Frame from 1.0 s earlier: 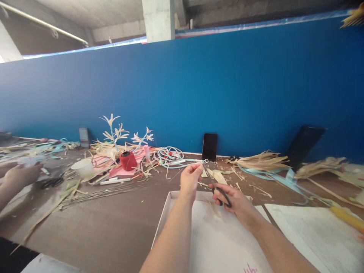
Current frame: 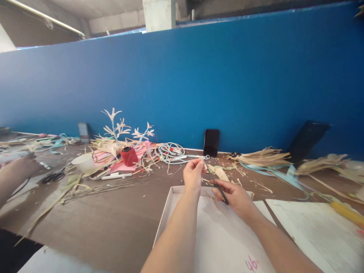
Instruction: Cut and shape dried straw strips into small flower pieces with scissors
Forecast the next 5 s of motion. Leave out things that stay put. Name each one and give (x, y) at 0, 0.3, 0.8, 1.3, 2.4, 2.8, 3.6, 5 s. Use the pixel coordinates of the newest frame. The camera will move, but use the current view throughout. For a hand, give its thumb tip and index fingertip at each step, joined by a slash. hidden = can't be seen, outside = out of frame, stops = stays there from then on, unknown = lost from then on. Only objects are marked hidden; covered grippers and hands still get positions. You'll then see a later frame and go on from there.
black-handled scissors: (218, 187) (217, 187) (219, 183) (221, 182) (221, 184) (221, 184) (220, 184) (248, 181)
small straw strip: (205, 162) (205, 162) (206, 162) (209, 162) (208, 162) (207, 161) (207, 162) (216, 188)
left hand: (204, 160)/(201, 161) (203, 160)/(202, 161) (205, 160)/(203, 161) (210, 164)/(208, 162) (208, 162)/(207, 162) (208, 163)/(206, 163) (207, 162)/(205, 163) (216, 188)/(215, 189)
right hand: (213, 188)/(210, 181) (213, 188)/(209, 182) (215, 186)/(212, 179) (218, 187)/(213, 179) (219, 187)/(213, 181) (218, 188)/(213, 182) (215, 189)/(212, 182) (246, 185)/(251, 186)

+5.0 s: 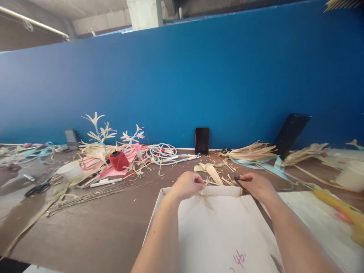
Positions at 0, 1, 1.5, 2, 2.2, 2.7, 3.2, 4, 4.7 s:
small straw strip: (204, 187) (206, 196) (203, 194) hidden hidden hidden hidden hidden hidden
left hand: (204, 186)/(204, 187) (201, 195)/(204, 196) (197, 194)/(201, 196) (196, 195)/(200, 196) (195, 195)/(199, 195) (192, 198)/(196, 200) (196, 189)/(198, 192) (161, 166)/(161, 165) (163, 163)/(162, 159)
right hand: (235, 181)/(240, 181) (224, 179)/(221, 180) (221, 180)/(220, 185) (231, 197)/(239, 205) (233, 205)/(232, 207) (221, 202)/(220, 205) (219, 196)/(231, 208) (221, 175)/(219, 183) (226, 173)/(222, 180)

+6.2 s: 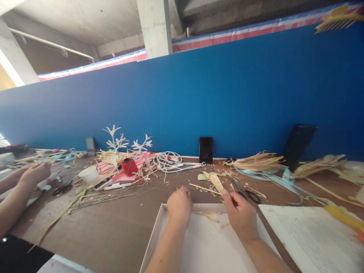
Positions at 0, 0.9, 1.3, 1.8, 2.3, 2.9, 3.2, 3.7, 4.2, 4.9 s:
long thin straw stick: (205, 190) (215, 188) (214, 188) (211, 189) (205, 189) (201, 190) stops
left hand: (187, 192)/(187, 197) (203, 190)/(205, 188) (211, 194)/(215, 193) (207, 188)/(208, 190) (202, 189)/(203, 189) (197, 181)/(198, 183) (199, 175)/(199, 177) (192, 171)/(193, 172) unknown
right hand: (226, 192)/(224, 200) (240, 189)/(237, 190) (225, 198)/(223, 200) (219, 202)/(217, 208) (216, 203)/(216, 209) (214, 202)/(214, 203) (215, 195)/(215, 196) (214, 195)/(214, 197) stops

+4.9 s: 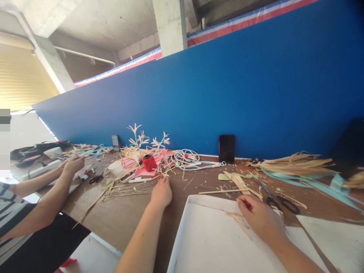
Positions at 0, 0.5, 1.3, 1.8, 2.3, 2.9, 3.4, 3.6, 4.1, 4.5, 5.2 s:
thin wire stem: hidden hidden hidden hidden hidden hidden (180, 176) (179, 168) (235, 169) (224, 180) (223, 180)
left hand: (166, 187)/(168, 179) (165, 195)/(168, 187) (156, 181)/(159, 181) (153, 192)/(157, 192) (151, 200)/(157, 196) (174, 179)/(175, 181) (179, 179)/(180, 179) (178, 175)/(179, 176) (235, 174)/(236, 169) (223, 182)/(224, 179) (223, 182)/(224, 180)
right hand: (240, 201)/(239, 203) (240, 201)/(239, 202) (240, 201)/(239, 202) (240, 201)/(239, 202) (239, 201)/(239, 202) (239, 201)/(239, 203) (240, 200)/(239, 203) (240, 199)/(239, 202) (246, 198)/(243, 201) (250, 201)/(246, 204) (258, 227)/(260, 226)

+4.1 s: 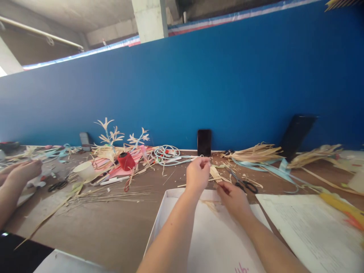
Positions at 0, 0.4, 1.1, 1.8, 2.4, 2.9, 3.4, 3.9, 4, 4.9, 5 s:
thin wire stem: (209, 160) (200, 171) (200, 171) (199, 172) (200, 171) (203, 169) (198, 167) (199, 168) (198, 167) hidden hidden
left hand: (208, 164)/(209, 160) (199, 173)/(200, 170) (199, 173)/(200, 171) (199, 174)/(201, 172) (201, 173)/(202, 171) (203, 172)/(204, 171) (199, 167)/(199, 168) (200, 169)/(200, 169) (198, 168)/(198, 169) (209, 191)/(214, 192) (209, 199)/(216, 202)
right hand: (218, 185)/(216, 188) (220, 188)/(218, 191) (227, 209)/(229, 208) (227, 208)/(229, 211) (223, 181)/(225, 186) (223, 159)/(223, 162) (209, 163)/(211, 161) (217, 169)/(213, 163) (216, 170)/(211, 166) (219, 175)/(218, 174) (221, 174)/(220, 173)

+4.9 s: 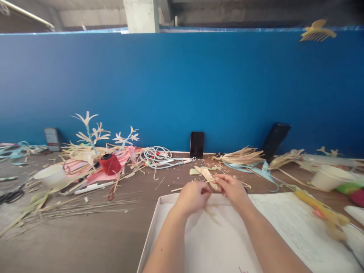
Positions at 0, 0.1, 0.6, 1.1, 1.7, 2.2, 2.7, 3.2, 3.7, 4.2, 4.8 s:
pale green husk piece: (195, 171) (195, 171) (195, 171) (195, 171) (195, 171) (196, 152) (200, 167) (202, 176) (211, 183) (206, 181) (206, 179)
left hand: (207, 194)/(212, 195) (207, 203)/(214, 206) (206, 198)/(206, 200) (192, 179)/(192, 183) (192, 177)/(191, 180) (192, 177)/(192, 180) (179, 162)/(185, 162) (200, 172)/(200, 174) (214, 181)/(210, 184) (207, 176)/(205, 180) (204, 174)/(203, 178)
right hand: (215, 177)/(214, 176) (217, 176)/(215, 175) (217, 178)/(215, 178) (213, 167)/(210, 167) (205, 168)/(202, 168) (204, 149)/(202, 148) (209, 164)/(205, 166) (210, 167)/(210, 162) (216, 167)/(214, 168) (207, 171)/(205, 166) (212, 169)/(206, 170)

